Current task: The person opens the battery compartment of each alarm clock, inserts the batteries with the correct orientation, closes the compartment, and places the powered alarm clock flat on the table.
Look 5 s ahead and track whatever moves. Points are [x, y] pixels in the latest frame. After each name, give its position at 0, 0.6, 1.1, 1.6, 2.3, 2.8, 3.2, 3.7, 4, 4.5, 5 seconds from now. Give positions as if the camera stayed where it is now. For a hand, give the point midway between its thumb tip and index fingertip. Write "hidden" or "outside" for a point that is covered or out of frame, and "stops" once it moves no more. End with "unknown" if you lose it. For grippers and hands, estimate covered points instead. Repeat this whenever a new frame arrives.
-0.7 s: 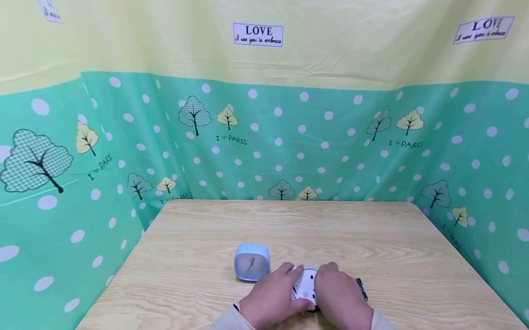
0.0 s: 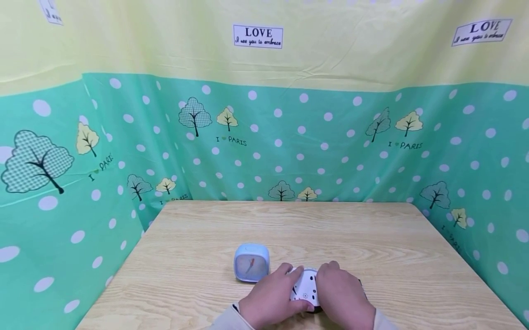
right hand: [324, 287] [328, 282] [332, 279] [333, 277] [335, 277] [336, 274] [339, 275] stops

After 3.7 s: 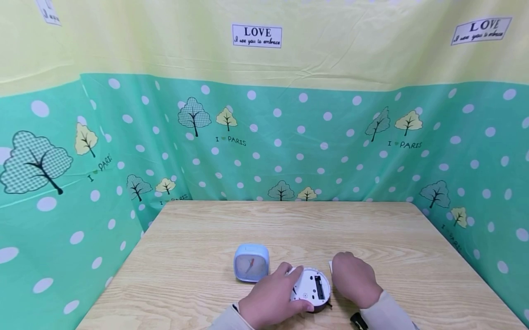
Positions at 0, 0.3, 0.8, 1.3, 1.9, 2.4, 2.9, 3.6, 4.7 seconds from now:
right hand: [339, 274] [339, 274] [340, 276] [340, 277] [341, 277] [344, 276] [347, 276] [350, 281] [348, 274]

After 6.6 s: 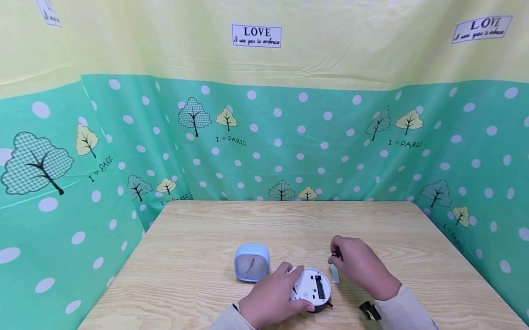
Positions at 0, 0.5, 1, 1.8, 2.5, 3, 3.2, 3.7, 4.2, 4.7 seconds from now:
black battery: [336, 255] [326, 261] [324, 266] [322, 267] [322, 270] [320, 272] [320, 273] [319, 279] [319, 285] [320, 285]
right hand: [329, 259] [321, 264] [320, 268] [317, 272] [317, 275] [316, 278] [315, 279] [316, 284] [314, 292] [316, 296]

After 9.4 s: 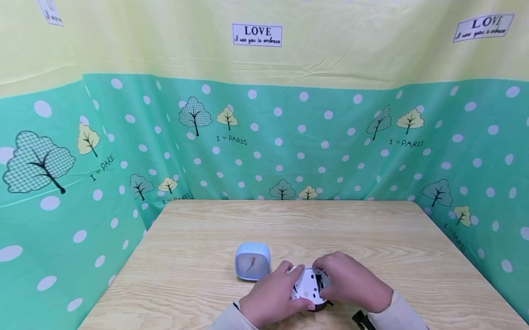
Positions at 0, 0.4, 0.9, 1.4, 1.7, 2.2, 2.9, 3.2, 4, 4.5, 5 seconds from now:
right hand: [313, 287] [314, 287] [314, 287] [317, 278] [322, 271] [329, 268] [332, 270] [334, 271] [336, 275] stops

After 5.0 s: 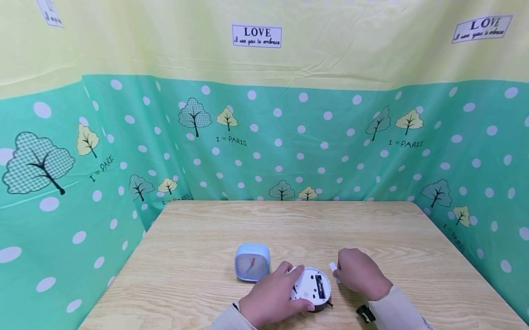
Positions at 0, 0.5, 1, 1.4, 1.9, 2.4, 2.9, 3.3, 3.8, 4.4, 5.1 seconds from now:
white battery cover: [335, 272] [335, 272] [335, 272] [335, 272] [335, 272] [333, 273] [330, 275] [328, 279] [326, 282] [323, 284] [321, 285]
right hand: [337, 279] [338, 278] [339, 275] [340, 275] [340, 275] [338, 275] [335, 277] [331, 281] [329, 285] [326, 286] [324, 287]

